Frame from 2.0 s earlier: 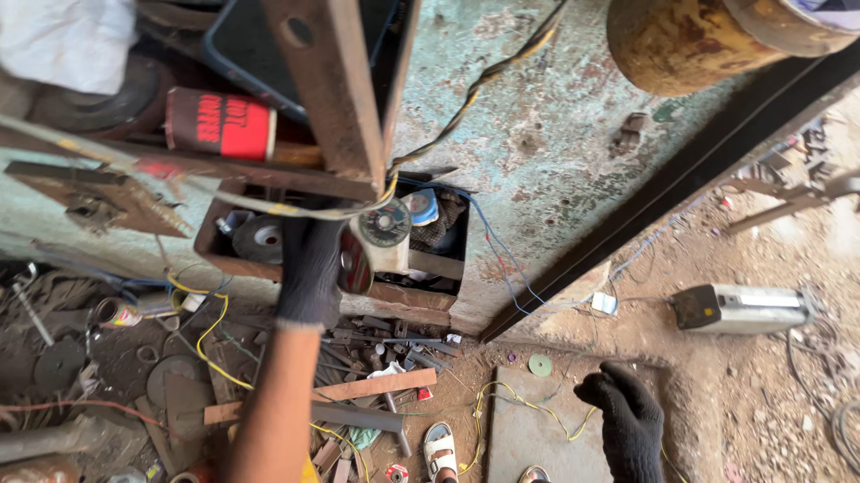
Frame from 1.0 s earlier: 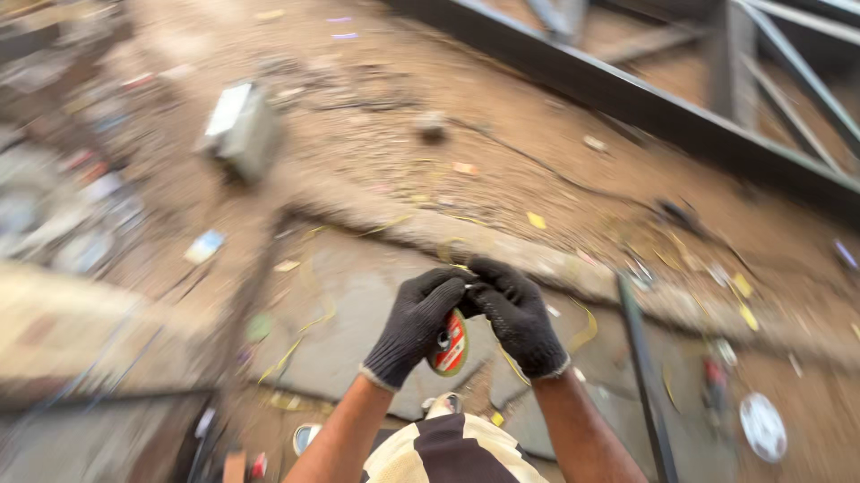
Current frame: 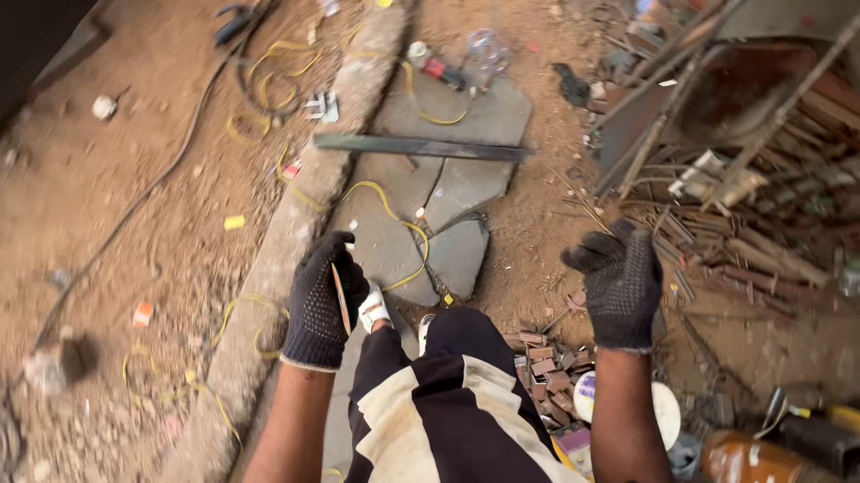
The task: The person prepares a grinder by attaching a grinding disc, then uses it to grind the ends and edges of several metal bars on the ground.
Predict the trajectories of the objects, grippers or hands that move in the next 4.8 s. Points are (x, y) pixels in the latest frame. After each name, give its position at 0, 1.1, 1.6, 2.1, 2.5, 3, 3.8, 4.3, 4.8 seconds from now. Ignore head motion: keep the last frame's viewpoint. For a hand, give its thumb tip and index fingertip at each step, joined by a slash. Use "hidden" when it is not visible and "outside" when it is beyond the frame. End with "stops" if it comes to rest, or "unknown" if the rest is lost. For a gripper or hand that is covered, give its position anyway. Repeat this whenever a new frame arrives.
red and green grinding disc: (341, 298) (357, 340) (403, 397) outside outside (458, 363) (405, 272) (364, 255) (365, 256)
red and black angle grinder: (438, 67) (438, 67) (438, 67) hidden hidden hidden hidden (479, 172) (471, 158)
small white chalk piece: hidden hidden hidden hidden hidden hidden (359, 267) (334, 254) (337, 257)
left hand: (334, 244)/(349, 247) (334, 288)/(354, 278) (359, 352)/(375, 337) (305, 455)/(319, 433) outside (414, 381)/(427, 365) (375, 263)/(380, 257) (338, 256)/(344, 249) (340, 263)/(346, 257)
right hand: (645, 237)/(613, 229) (550, 194)/(524, 178) (406, 362)/(393, 342) (312, 476)/(295, 457) outside (463, 350)/(455, 349) (376, 260)/(365, 261) (440, 171)/(442, 153) (462, 181)/(465, 165)

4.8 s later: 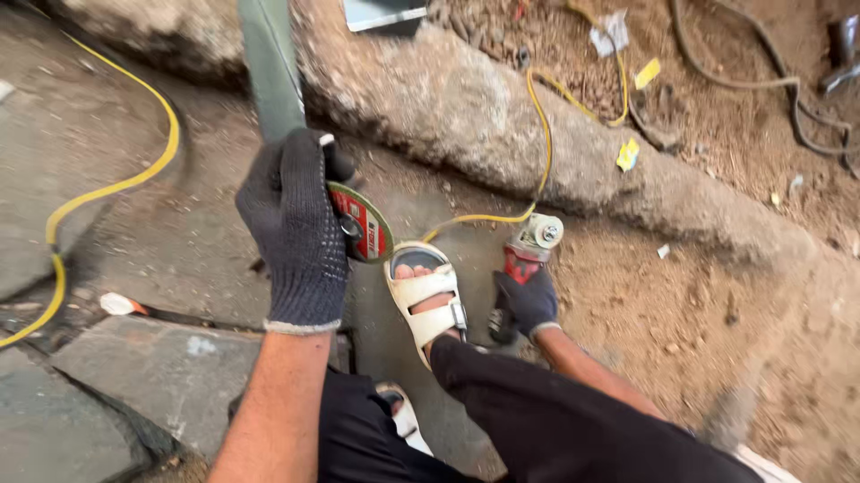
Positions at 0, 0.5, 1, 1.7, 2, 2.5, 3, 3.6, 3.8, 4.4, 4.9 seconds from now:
red and green grinding disc: (356, 223) (240, 345) (216, 410) (271, 256) (289, 207) (379, 273) (387, 264) (385, 247) stops
red and black angle grinder: (525, 268) (490, 231) (433, 223) (442, 222) (442, 229) (443, 235) (446, 219) (450, 226) (456, 220) (461, 236) (459, 241)
small worn grinding disc: (547, 232) (501, 224) (425, 198) (422, 205) (428, 209) (426, 216) (420, 197) (429, 206) (438, 183) (430, 185) hidden
small white chalk piece: (327, 140) (191, 250) (200, 317) hidden hidden hidden hidden hidden (343, 200) stops
metal grinder lock nut: (548, 232) (502, 224) (425, 198) (422, 205) (429, 209) (426, 216) (420, 197) (429, 206) (438, 181) hidden hidden
left hand: (303, 142)/(328, 153) (172, 260)/(204, 256) (167, 308)/(202, 311) unknown
right hand: (498, 278)/(520, 269) (468, 256)/(491, 222) (439, 262)/(454, 228) (458, 256)/(460, 221) (450, 262)/(463, 227) (451, 259)/(461, 225) (453, 249)/(467, 215) (457, 255)/(469, 220) (456, 251)/(471, 220) (433, 177)/(447, 159) (405, 172)/(431, 173)

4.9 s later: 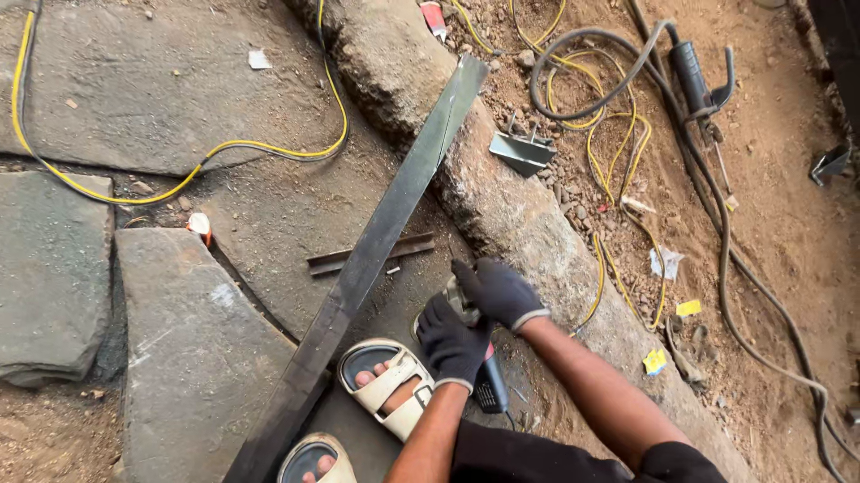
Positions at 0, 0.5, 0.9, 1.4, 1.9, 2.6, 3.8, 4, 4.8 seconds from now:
red and black angle grinder: (481, 352) (480, 356) (483, 354) (485, 350) (467, 322) (462, 323) (462, 326) stops
left hand: (489, 316)/(441, 295) (488, 320)/(441, 295) (485, 318)/(441, 291) (486, 313)/(446, 285) (477, 295)/(429, 275) (482, 298)/(433, 280) (470, 306)/(424, 281) (469, 306)/(425, 281) (461, 300)/(434, 269)
right hand: (460, 271)/(476, 282) (469, 263)/(471, 250) (470, 250)/(469, 271) (453, 264)/(458, 271) (445, 264)/(451, 261) (442, 262)/(442, 257) (465, 277)/(465, 265) (470, 282)/(453, 270) (456, 278)/(465, 254)

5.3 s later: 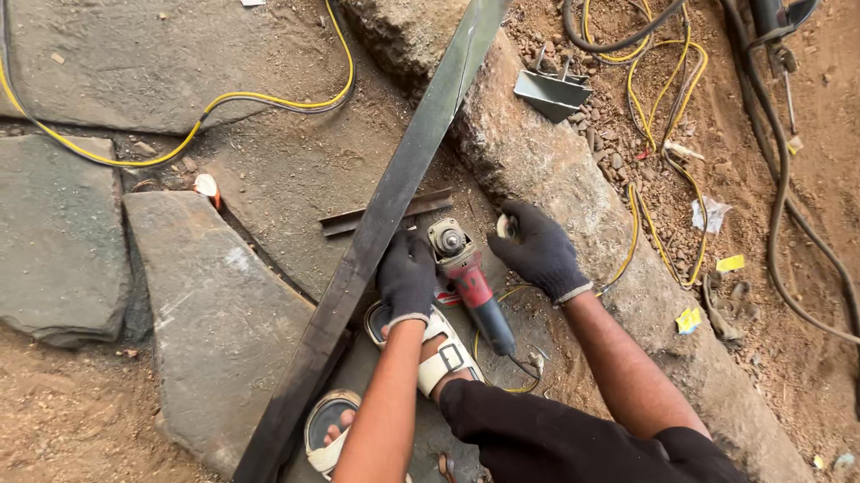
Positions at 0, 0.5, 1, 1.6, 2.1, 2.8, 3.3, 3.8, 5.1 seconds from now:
red and green grinding disc: (446, 293) (446, 293) (446, 293) (446, 293) (423, 267) (394, 234) (400, 245) (401, 248) (456, 216)
red and black angle grinder: (470, 283) (470, 283) (455, 245) (457, 252) (468, 262) (468, 259) (462, 251) (469, 271) (477, 274)
small worn grinding disc: (505, 225) (507, 231) (489, 234) (489, 234) (489, 234) (489, 234) (489, 234) hidden hidden
left hand: (417, 240)/(409, 234) (410, 238)/(402, 234) (414, 227)/(416, 237) (427, 231)/(433, 245) (407, 232)/(407, 233) (405, 241)/(395, 241) (417, 254)/(378, 244) (419, 263)/(369, 248) (421, 228)/(424, 225)
right hand: (489, 237)/(503, 205) (488, 242)/(505, 209) (450, 287)/(457, 253) (451, 284)/(447, 248) (433, 308)/(420, 278) (430, 301)/(425, 282) (428, 292)/(431, 276) (445, 270)/(445, 258) (491, 218)/(485, 202)

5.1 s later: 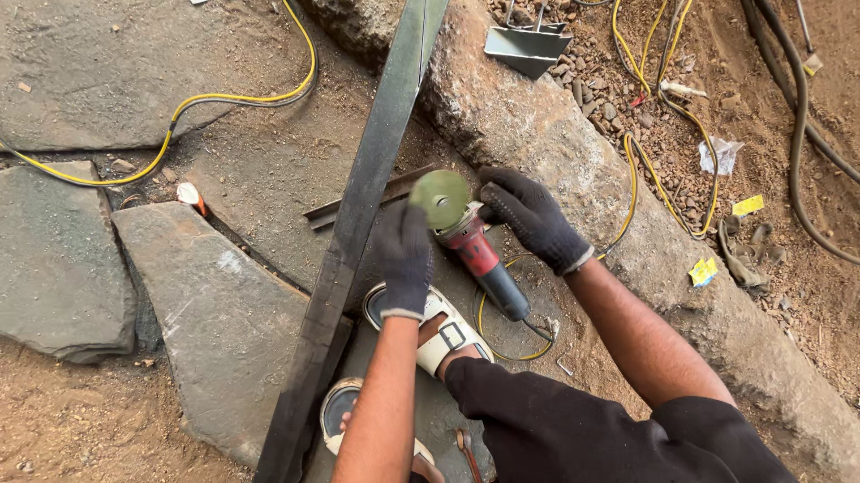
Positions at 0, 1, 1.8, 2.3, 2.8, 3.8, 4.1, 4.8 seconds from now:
red and black angle grinder: (477, 254) (478, 254) (473, 278) (475, 265) stops
left hand: (415, 210)/(420, 206) (430, 209)/(423, 221) (386, 186)/(424, 180) (432, 205)/(409, 197) (433, 210)/(422, 206) (430, 207)/(423, 207) (429, 207)/(428, 210) (429, 207)/(430, 210)
right hand: (487, 194)/(481, 176) (466, 192)/(473, 195) (443, 241)/(428, 214) (460, 234)/(455, 207) (453, 236)/(446, 199) (442, 218)/(463, 209) (448, 203)/(464, 202) (437, 227)/(460, 205)

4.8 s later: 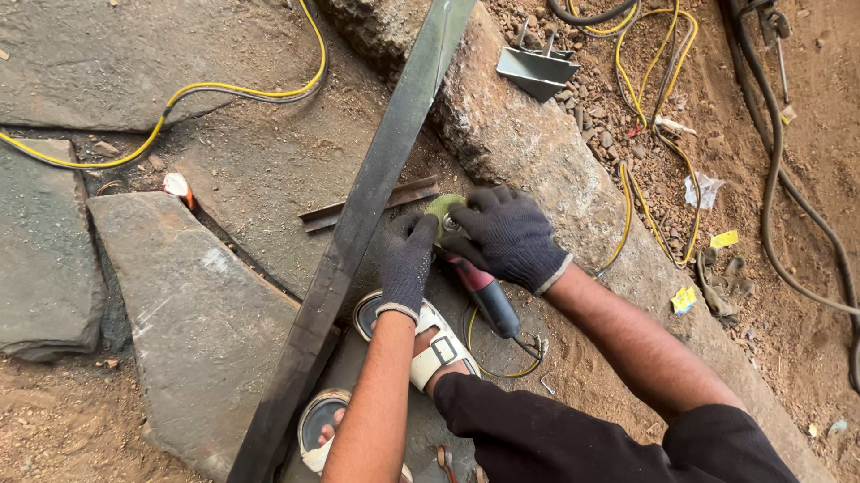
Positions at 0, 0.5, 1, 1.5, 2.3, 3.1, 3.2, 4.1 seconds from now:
red and green grinding disc: (445, 215) (442, 223) (433, 240) (463, 221) hidden hidden hidden hidden
red and black angle grinder: (474, 276) (476, 278) (480, 286) (489, 279) (478, 296) (463, 283) (465, 282) (486, 320)
left hand: (433, 219)/(432, 223) (416, 213)/(429, 219) (457, 261)/(436, 232) (481, 244)/(448, 221) (483, 257)/(447, 227) (437, 245)/(437, 228) (440, 250)/(423, 236) (483, 266)/(431, 242)
right hand: (445, 239)/(466, 218) (450, 233)/(450, 198) (420, 254)/(412, 209) (444, 248)/(464, 174) (445, 260)/(439, 204) (427, 247)/(428, 217) (423, 240)/(424, 219) (436, 220)/(432, 200)

